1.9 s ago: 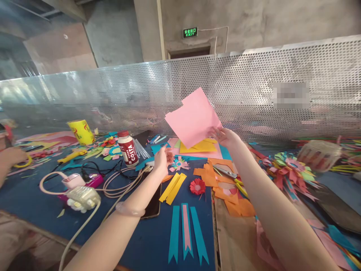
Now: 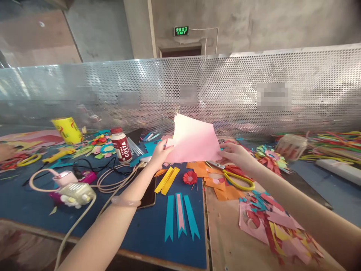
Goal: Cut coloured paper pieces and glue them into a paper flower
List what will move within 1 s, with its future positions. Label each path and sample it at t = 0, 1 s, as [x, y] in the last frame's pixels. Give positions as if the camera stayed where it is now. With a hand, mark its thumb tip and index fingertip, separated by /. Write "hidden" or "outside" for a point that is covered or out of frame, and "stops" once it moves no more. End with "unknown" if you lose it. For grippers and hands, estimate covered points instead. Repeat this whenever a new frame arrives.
pink paper sheet: [193, 141] [190, 134]
left hand: [176, 147]/[174, 143] [171, 141]/[170, 139]
right hand: [217, 154]/[215, 149] [233, 176]/[236, 172]

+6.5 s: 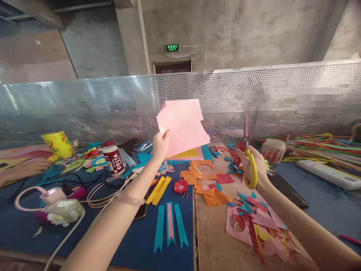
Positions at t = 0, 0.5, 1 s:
pink paper sheet: [182, 127] [167, 106] [171, 107]
scissors with yellow and red handles: [248, 151] [230, 160] [225, 166]
left hand: [169, 130]/[170, 131] [151, 117]/[152, 118] [155, 117]/[154, 119]
right hand: [238, 151]/[238, 155] [219, 164]/[221, 167] [218, 166]/[222, 176]

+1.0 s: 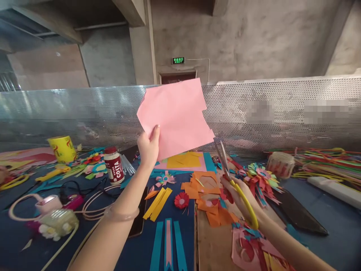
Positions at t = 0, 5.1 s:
pink paper sheet: [175, 117] [200, 127]
scissors with yellow and red handles: [231, 181] [213, 206]
left hand: [158, 127]/[158, 128] [176, 143]/[183, 149]
right hand: [223, 181]/[227, 191] [203, 207]/[216, 215]

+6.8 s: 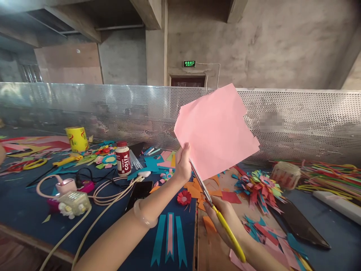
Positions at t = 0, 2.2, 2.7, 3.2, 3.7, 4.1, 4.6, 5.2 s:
pink paper sheet: [215, 130] hidden [213, 144] [191, 143] [184, 138] [190, 162] [167, 157] [173, 167]
scissors with yellow and red handles: [213, 206] hidden [240, 180] [219, 150] [200, 122] [215, 134] [230, 183] [228, 195]

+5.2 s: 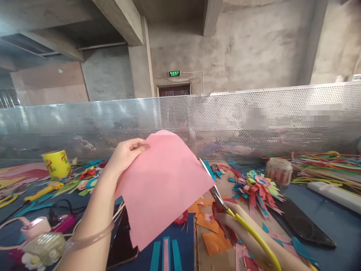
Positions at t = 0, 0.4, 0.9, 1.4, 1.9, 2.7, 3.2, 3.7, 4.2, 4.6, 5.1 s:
pink paper sheet: [162, 184] [165, 191] [166, 204] [166, 207] [165, 208] [139, 192] [156, 221] [160, 217] [156, 211] [142, 184] [152, 186]
scissors with yellow and red handles: [225, 208] [224, 210] [228, 214] [228, 216] [228, 216] [233, 205] [230, 203] [226, 216] [229, 204] [221, 218] [218, 223]
left hand: [150, 147]/[148, 147] [156, 149]/[154, 151] [161, 152]/[160, 152] [163, 153]/[162, 153] [162, 153]/[162, 152] [136, 151]/[136, 151] [169, 167]/[170, 165] [170, 168]/[171, 166] [165, 165]/[166, 163] [135, 151]/[135, 149] [143, 150]/[142, 149]
right hand: [216, 215]/[222, 222] [217, 214]/[219, 218] [217, 215]/[219, 222] [217, 213]/[219, 218] [218, 213]/[223, 221] [220, 205]/[225, 217] [216, 208]/[225, 215] [212, 225]/[222, 221] [218, 215]/[223, 218] [211, 221]/[219, 232] [211, 225]/[220, 240]

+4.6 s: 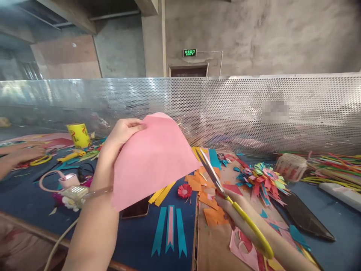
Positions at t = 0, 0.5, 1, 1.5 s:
pink paper sheet: [153, 158] [162, 162] [165, 167] [173, 178]
left hand: [149, 127]/[148, 126] [156, 127]/[155, 127] [162, 129]/[161, 129] [175, 136]/[175, 135]
right hand: [215, 197]/[221, 207] [216, 199]/[221, 212] [214, 200]/[217, 209] [219, 197]/[213, 201]

